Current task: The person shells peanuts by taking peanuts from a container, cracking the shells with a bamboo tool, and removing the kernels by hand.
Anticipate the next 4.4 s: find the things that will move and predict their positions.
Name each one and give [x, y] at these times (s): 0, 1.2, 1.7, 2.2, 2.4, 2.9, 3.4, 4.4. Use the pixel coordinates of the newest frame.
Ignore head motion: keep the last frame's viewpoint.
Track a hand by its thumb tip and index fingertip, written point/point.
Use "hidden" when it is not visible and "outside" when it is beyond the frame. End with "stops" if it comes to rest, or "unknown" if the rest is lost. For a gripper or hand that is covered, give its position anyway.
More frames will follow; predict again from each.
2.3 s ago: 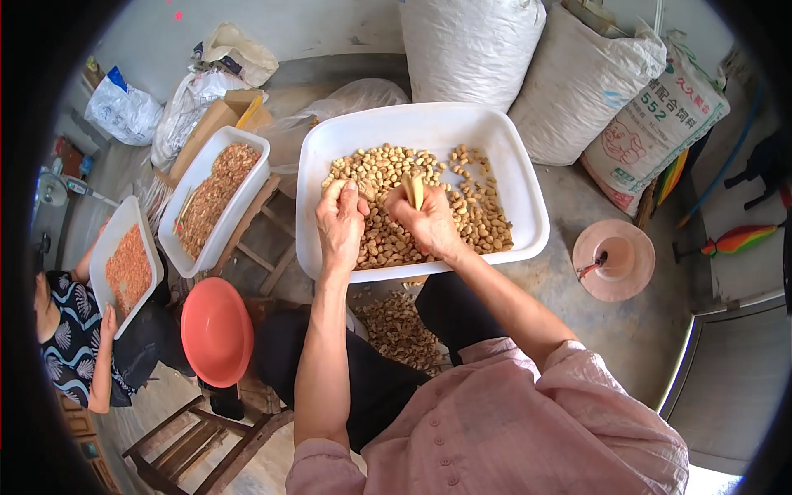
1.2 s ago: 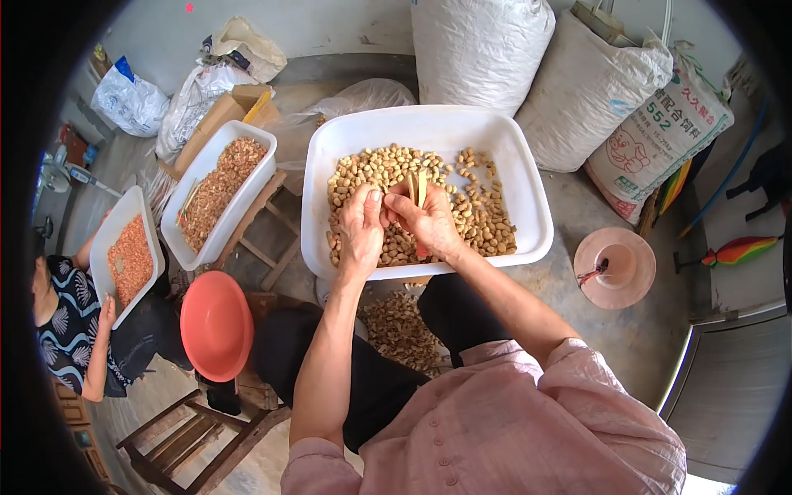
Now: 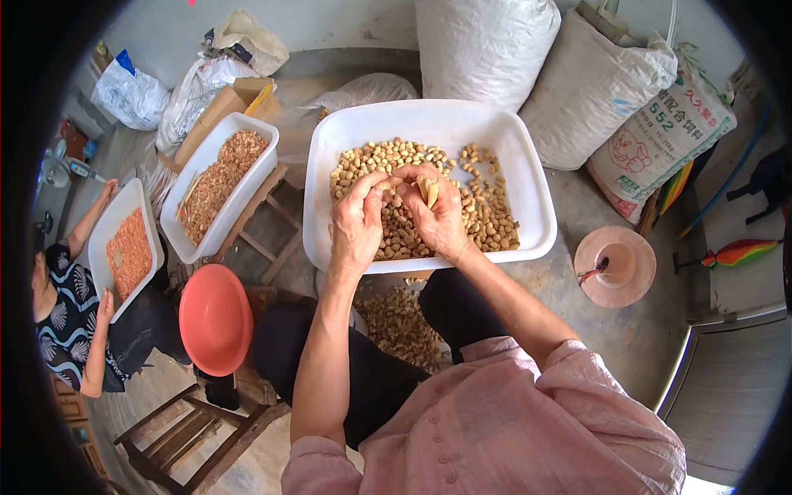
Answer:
bamboo peanut-cracking tongs with red end: [429, 196] [410, 200] [406, 203] [423, 197] stops
left hand: [377, 190]/[383, 177] [378, 193]/[373, 203] [388, 193]/[387, 200] [384, 188]/[391, 193] [382, 188]/[391, 189] [379, 196]/[383, 179] [384, 195]/[386, 205] [383, 185]/[394, 196]
right hand: [404, 189]/[397, 178] [391, 204]/[392, 193] [391, 212]/[402, 207] [399, 198]/[401, 211] [401, 192]/[398, 203] [397, 196]/[392, 192] [394, 205]/[390, 205] [402, 196]/[396, 187]

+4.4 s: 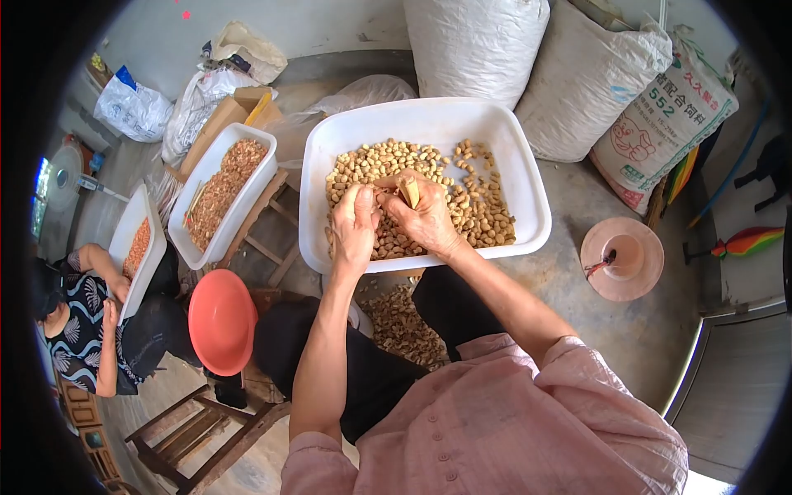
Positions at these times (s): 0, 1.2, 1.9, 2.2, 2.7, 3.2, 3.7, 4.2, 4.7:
bamboo peanut-cracking tongs with red end: [410, 194] [405, 194] [388, 230] [440, 184] [414, 201] [410, 212] stops
small handful of peanut pods: hidden hidden hidden hidden hidden [376, 210] [382, 219] [392, 219] [396, 221]
left hand: [367, 187]/[380, 197] [355, 206]/[356, 187] [347, 300]/[352, 304] [330, 229]/[337, 230] [345, 229]/[342, 230] [369, 216]/[371, 204] [372, 221]/[374, 209] [380, 219]/[387, 210] [387, 218]/[394, 211]
right hand: [387, 196]/[381, 188] [390, 199]/[387, 188] [372, 254]/[376, 245] [438, 176]/[428, 195] [421, 201]/[426, 211] [417, 214]/[426, 216] [414, 220]/[420, 214] stops

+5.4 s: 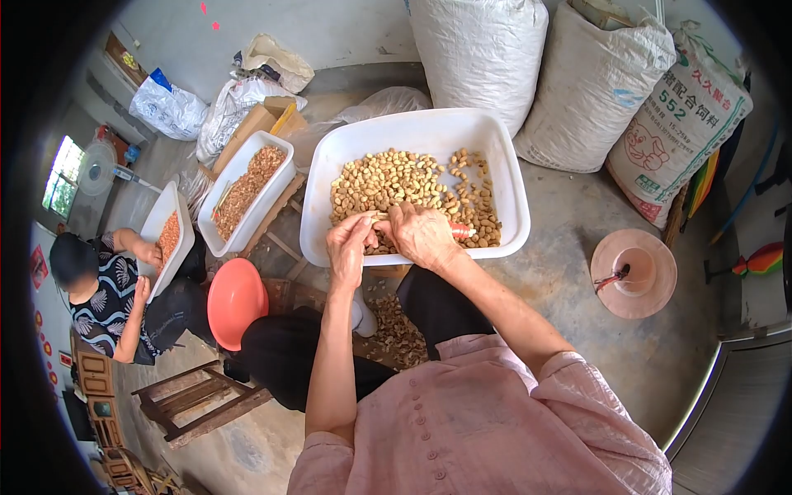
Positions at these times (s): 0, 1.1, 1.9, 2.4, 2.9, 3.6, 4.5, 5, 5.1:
bamboo peanut-cracking tongs with red end: [386, 218] [389, 220] [380, 214] [381, 217] [382, 217] [390, 198] [392, 195] [383, 207] [393, 205]
small handful of peanut pods: [372, 219] [375, 217] [368, 217] [368, 221] [373, 219] hidden [378, 196] [372, 210] [370, 209]
left hand: [366, 218]/[375, 212] [373, 208]/[383, 211] [361, 212]/[363, 208] [365, 217]/[368, 218] [365, 217]/[375, 206] [369, 194]/[394, 195] [364, 182]/[381, 187] [362, 198]/[366, 197] [356, 199]/[362, 199]
right hand: [380, 227]/[400, 221] [383, 219]/[401, 219] [382, 223]/[389, 200] [381, 226]/[389, 204] [380, 225]/[393, 213] [386, 206]/[396, 205] [393, 200]/[410, 207] [379, 217]/[399, 211] [382, 217]/[399, 207]

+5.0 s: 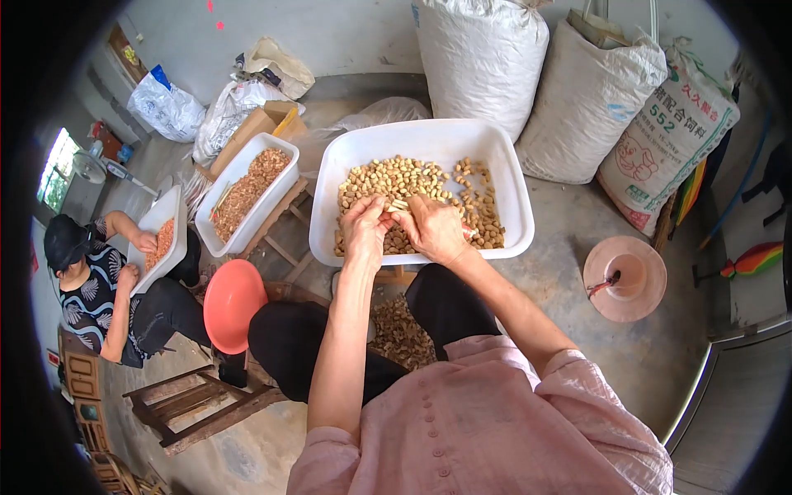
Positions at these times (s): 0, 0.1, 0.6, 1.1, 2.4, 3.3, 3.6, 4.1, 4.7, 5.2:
bamboo peanut-cracking tongs with red end: [400, 207] [411, 205] [414, 203] [406, 198] [408, 208] [412, 206] [418, 199] [417, 202] stops
small handful of peanut pods: [387, 210] [385, 210] [392, 208] [385, 201] [392, 199] [392, 200] [379, 196] [383, 205] [385, 208] [360, 219]
left hand: [379, 198]/[382, 197] [372, 199]/[377, 200] [383, 199]/[387, 200] [377, 191]/[381, 194] [389, 195]/[391, 199] [386, 194]/[398, 194] [374, 184]/[385, 187] [375, 193]/[382, 198] [382, 202]/[386, 203] [354, 188]/[375, 202]
right hand: [396, 217]/[415, 211] [400, 216]/[416, 208] [398, 210]/[405, 208] [389, 206]/[400, 205] [397, 214]/[400, 207] [400, 205]/[399, 203] [396, 199]/[396, 197] [394, 205]/[399, 195] [389, 214]/[394, 203] [390, 210]/[393, 200]

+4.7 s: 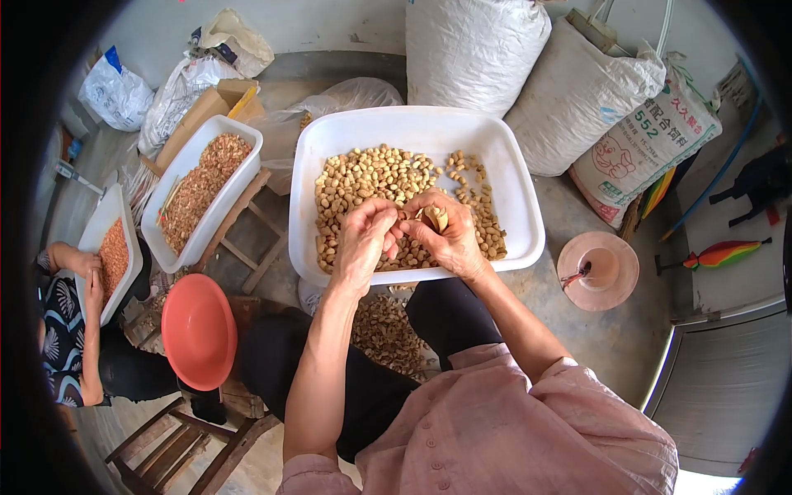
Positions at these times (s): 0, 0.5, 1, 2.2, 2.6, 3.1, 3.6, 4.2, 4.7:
bamboo peanut-cracking tongs with red end: [436, 219] [437, 217] [411, 247] [440, 196] [429, 195] [426, 194] [435, 198] [422, 179] [433, 180]
small handful of peanut pods: [400, 219] [368, 232] [368, 245] hidden hidden hidden hidden hidden hidden
left hand: [395, 211]/[399, 212] [360, 192]/[385, 210] [358, 203]/[384, 227] [430, 227]/[418, 228] [419, 221]/[415, 222] [406, 207]/[409, 212] [410, 204]/[414, 207] [409, 192]/[415, 196] [418, 190]/[429, 196]
right hand: [405, 227]/[412, 214] [406, 221]/[410, 209] [385, 256]/[377, 235] [462, 172]/[433, 169] [438, 178]/[424, 188] [430, 179]/[428, 195] [435, 190]/[432, 199] [425, 192]/[421, 175] [460, 158]/[405, 157]

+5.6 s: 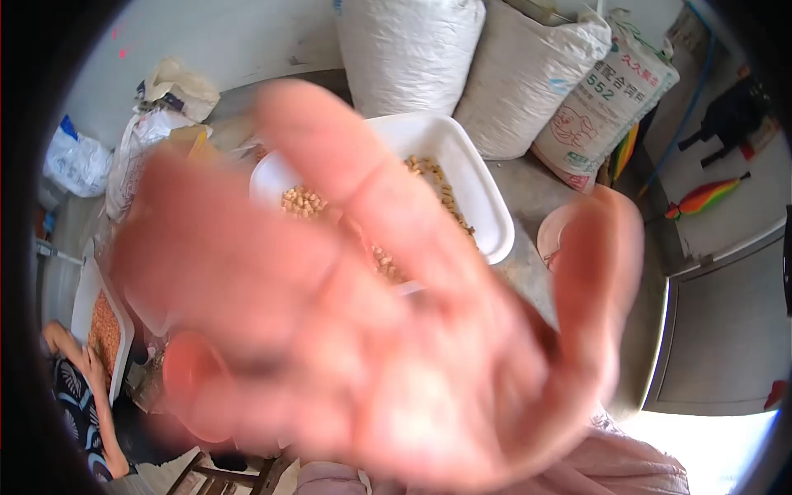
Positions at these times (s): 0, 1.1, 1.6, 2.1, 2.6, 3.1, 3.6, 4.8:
bamboo peanut-cracking tongs with red end: hidden [417, 191] [434, 203] [431, 195] [442, 202] [440, 201] [432, 191] [387, 226]
left hand: [342, 211]/[361, 211] [398, 203]/[407, 203] [295, 181]/[300, 179] [348, 197]/[335, 176] [339, 214]/[340, 216] [362, 207]/[378, 201] [353, 220]/[362, 223] [341, 210]/[348, 214]
right hand: [541, 158]/[289, 160] [416, 194]/[417, 178] [442, 181]/[425, 186] [442, 180]/[419, 195] [451, 183]/[436, 193] [447, 185]/[434, 199] [435, 188]/[425, 203] [388, 234]/[391, 219]

